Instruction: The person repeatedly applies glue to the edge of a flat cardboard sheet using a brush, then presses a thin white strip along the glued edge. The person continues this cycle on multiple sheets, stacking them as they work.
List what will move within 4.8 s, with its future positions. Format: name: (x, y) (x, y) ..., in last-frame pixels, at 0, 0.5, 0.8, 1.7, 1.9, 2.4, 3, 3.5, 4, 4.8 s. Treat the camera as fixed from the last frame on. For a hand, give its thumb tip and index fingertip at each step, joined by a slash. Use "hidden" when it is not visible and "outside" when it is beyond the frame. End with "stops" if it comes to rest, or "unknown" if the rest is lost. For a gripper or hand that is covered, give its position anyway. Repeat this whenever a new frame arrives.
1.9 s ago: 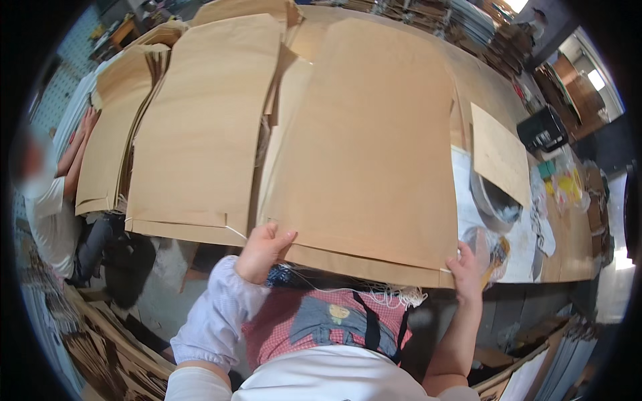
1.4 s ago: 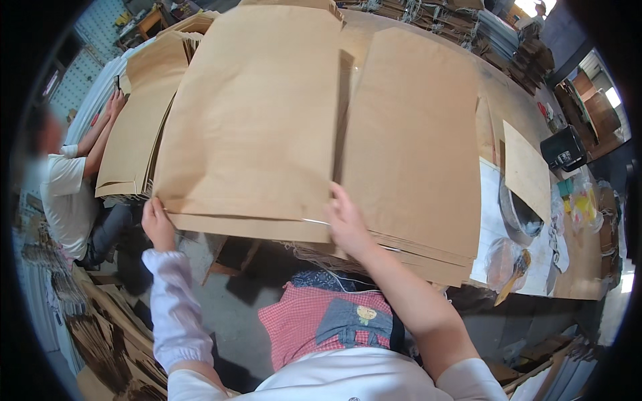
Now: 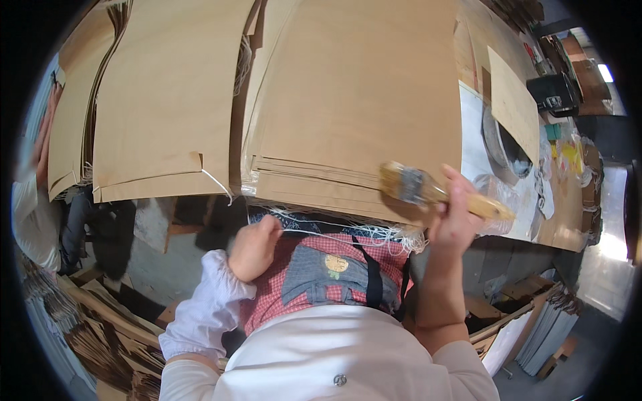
wooden-handled glue brush: (439, 193) (406, 154) (439, 165) (510, 220) stops
flat brown paper bag: (361, 78) (361, 78) (361, 78) (361, 78) (361, 78) (361, 78) (368, 71) (373, 77) (379, 59) (176, 59)
thin white string: (319, 235) (322, 206) (319, 207) (329, 263) (386, 198) (379, 156) hidden hidden hidden hidden
left hand: (278, 233)/(277, 225) (290, 183)/(291, 176) (285, 182)/(287, 177) (282, 251)/(288, 245) (259, 173)/(265, 165) (290, 138)/(291, 129) (293, 148)/(295, 133) (349, 189)/(346, 138) (303, 155)/(273, 116) (91, 176)/(100, 181)
right hand: (455, 182)/(449, 169) (400, 140)/(401, 153) (438, 151)/(446, 160) (377, 280)/(369, 274) (464, 224)/(460, 217) (437, 181)/(444, 180) (428, 169)/(430, 165) (362, 177)/(379, 145) (438, 167)/(450, 157) (275, 147)/(275, 125)

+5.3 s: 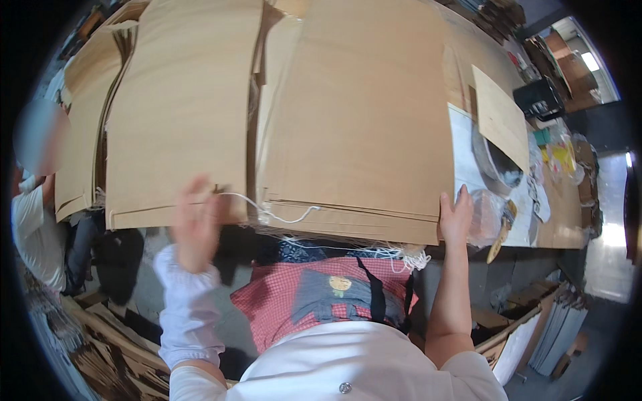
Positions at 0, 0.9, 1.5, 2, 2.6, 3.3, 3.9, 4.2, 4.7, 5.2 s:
wooden-handled glue brush: (503, 229) (530, 224) (523, 178) (459, 201) (358, 195) (468, 201) (500, 228) stops
thin white string: hidden hidden hidden (335, 250) (328, 231) (330, 233) (340, 295) (391, 226) (374, 191) (366, 190)
left hand: (210, 198)/(198, 175) (280, 212)/(277, 183) (292, 240)/(291, 233) (299, 259)/(299, 254) (288, 229)/(290, 221) (286, 222)/(286, 218) (320, 285)/(316, 286) (269, 205)/(274, 201) (284, 177)/(288, 170) (299, 198)/(311, 182)
right hand: (445, 193)/(464, 186) (524, 223)/(530, 220) (522, 169)/(520, 178) (464, 204)/(467, 198) (347, 198)/(348, 187) (463, 193)/(460, 193) (363, 304)/(356, 295) (460, 241)/(457, 236) (429, 210)/(438, 213) (424, 208)/(424, 202)

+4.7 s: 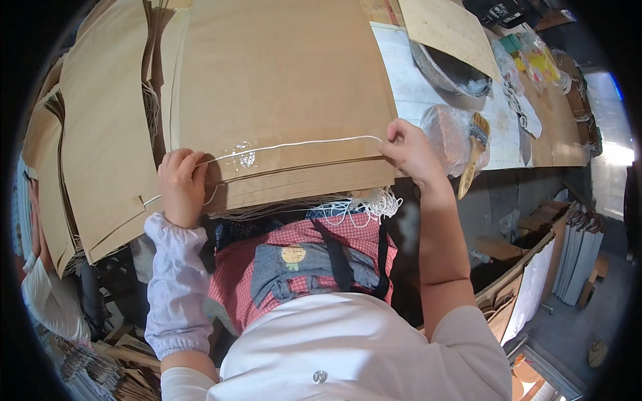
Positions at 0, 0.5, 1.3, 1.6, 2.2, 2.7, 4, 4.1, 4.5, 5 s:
wooden-handled glue brush: (475, 152) (475, 152) (475, 152) (475, 152) (475, 152) (475, 152) (285, 143) (245, 140) (380, 117) (487, 136)
flat brown paper bag: (281, 75) (282, 72) (281, 67) (283, 61) (271, 56) (105, 128) stops
thin white string: hidden hidden hidden hidden hidden hidden (261, 217) (260, 214) (256, 201) (249, 200)
left hand: (200, 162)/(200, 155) (218, 178)/(223, 158) (232, 175)/(198, 143) unknown
right hand: (379, 147)/(390, 147) (369, 146)/(365, 139) (352, 145)/(376, 118) (375, 130)/(395, 122) (388, 143)/(388, 130) (169, 191)/(170, 172) (276, 136)/(276, 136) (233, 133)/(239, 139) (369, 107)/(382, 118) (480, 132)/(488, 120)

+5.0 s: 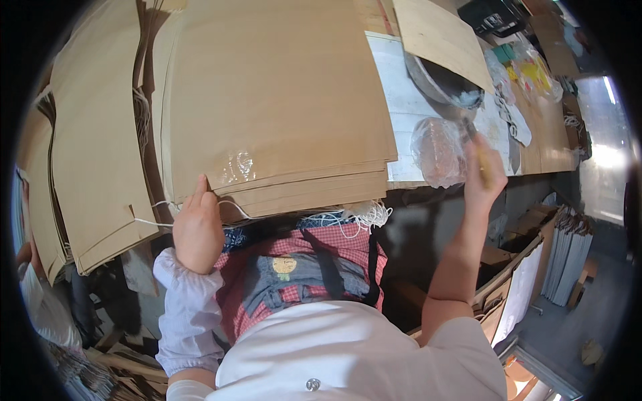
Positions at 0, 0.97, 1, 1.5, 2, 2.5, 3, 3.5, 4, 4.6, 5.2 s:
wooden-handled glue brush: (478, 150) (465, 160) stops
flat brown paper bag: (279, 85) (279, 85) (279, 85) (279, 85) (273, 81) (271, 74) (274, 68) (267, 73) (92, 129) stops
thin white string: (243, 212) (294, 148) (294, 147) (294, 152) (297, 152) hidden hidden hidden hidden hidden hidden
left hand: (212, 206)/(211, 201) (201, 167)/(200, 164) (201, 167)/(199, 163) (206, 181)/(215, 164) (210, 189)/(218, 169) (206, 163)/(200, 160) (223, 179)/(189, 150) (203, 192)/(202, 207) (71, 259)/(76, 256) (200, 194)/(172, 166) (204, 186)/(179, 161)
right hand: (472, 146)/(480, 135) (379, 144)/(381, 141) (380, 143)/(383, 141) (374, 146)/(393, 150) (371, 141)/(380, 136) (359, 131)/(364, 118) (367, 143)/(393, 120) (401, 159)/(397, 144) (182, 186)/(178, 164) (388, 132)/(405, 120) (463, 187)/(461, 168)

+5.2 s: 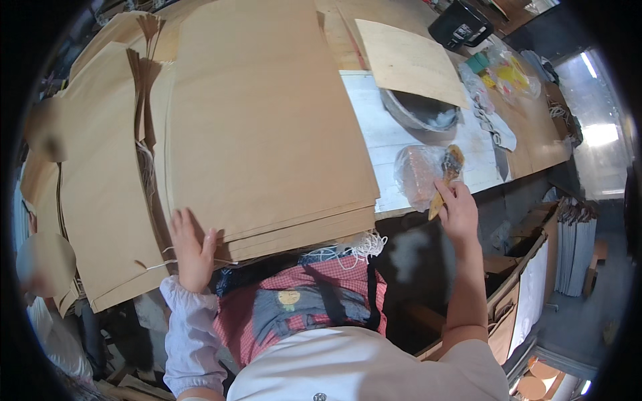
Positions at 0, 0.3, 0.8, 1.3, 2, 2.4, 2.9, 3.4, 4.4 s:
wooden-handled glue brush: (446, 180) (470, 122) (459, 112) (345, 191) (254, 209) (358, 177) (436, 186) stops
flat brown paper bag: (263, 120) (263, 120) (263, 120) (263, 120) (263, 120) (263, 120) (263, 120) (263, 120) (257, 134)
thin white string: hidden hidden hidden (263, 265) (244, 259) (244, 260) (273, 280) (279, 224) (276, 204)
left hand: (208, 232)/(183, 210) (263, 285)/(262, 278) (252, 272)/(255, 264) (230, 288)/(230, 279) (223, 264)/(218, 257) (219, 263)/(215, 256) (236, 311)/(235, 310) (180, 245)/(180, 239) (222, 241)/(218, 220)
right hand: (448, 204)/(443, 186) (467, 119)/(471, 122) (457, 99)/(459, 115) (345, 191)/(348, 181) (244, 211)/(244, 206) (348, 172)/(358, 170) (426, 210)/(419, 196) (378, 201)/(374, 196) (348, 191)/(344, 184)

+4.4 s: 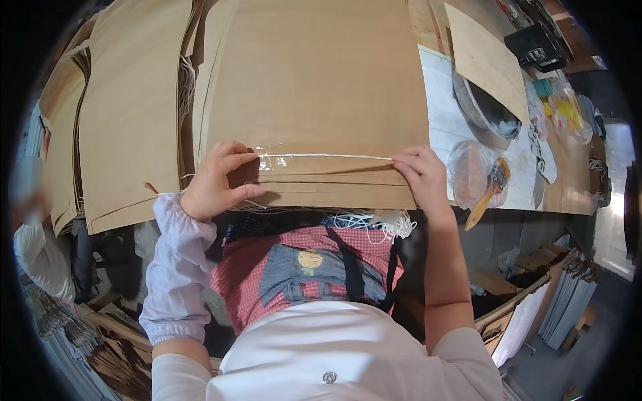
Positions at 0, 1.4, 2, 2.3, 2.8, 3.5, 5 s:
wooden-handled glue brush: (488, 192) (488, 192) (488, 192) (488, 192) (512, 212) (287, 153) (495, 191)
flat brown paper bag: (319, 78) (304, 68) (122, 104) (135, 116) (122, 132) stops
left hand: (251, 181)/(253, 157) (222, 178)/(217, 188) (77, 211)/(83, 212) (76, 221)/(73, 223) (270, 223)/(268, 218) (245, 211)/(246, 199) (205, 222)/(211, 217)
right hand: (400, 164)/(398, 156) (422, 174)/(422, 162) (185, 184)/(186, 166) (347, 221)/(338, 209) (514, 208)/(519, 205) (277, 140)/(282, 146) (413, 238)/(407, 232)

